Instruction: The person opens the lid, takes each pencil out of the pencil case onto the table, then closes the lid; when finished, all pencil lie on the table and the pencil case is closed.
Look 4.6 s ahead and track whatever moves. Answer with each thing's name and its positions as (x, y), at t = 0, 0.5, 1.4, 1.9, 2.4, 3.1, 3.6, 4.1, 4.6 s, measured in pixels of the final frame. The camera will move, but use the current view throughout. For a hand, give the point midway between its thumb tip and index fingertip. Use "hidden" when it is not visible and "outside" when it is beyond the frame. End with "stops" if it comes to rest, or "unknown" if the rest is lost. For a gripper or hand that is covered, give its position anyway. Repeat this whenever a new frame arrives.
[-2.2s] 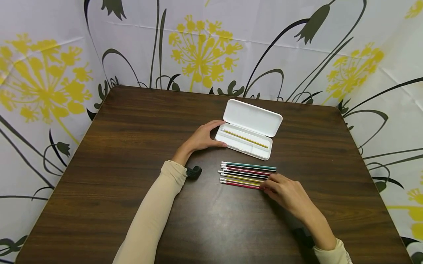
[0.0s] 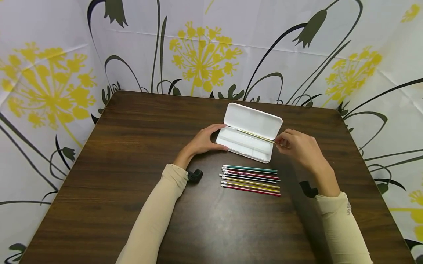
yellow pencil: (255, 135) (251, 178) (250, 187) stops
yellow pencil: hidden hidden hidden hidden hidden (246, 142) (252, 132) (246, 156) (249, 179)
right hand: (268, 146) (260, 182) (257, 185) (255, 148) (251, 146) (249, 146) (264, 139) (258, 163) (260, 185)

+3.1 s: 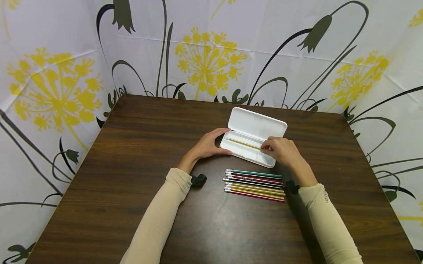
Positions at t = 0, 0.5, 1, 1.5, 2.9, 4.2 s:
white pencil case: (253, 137) (253, 137) (253, 137) (253, 137) (253, 137) (244, 145)
yellow pencil: (250, 146) (256, 136) (251, 161) (253, 184) stops
right hand: (253, 151) (268, 144) (263, 168) (264, 190) (262, 133) (243, 153)

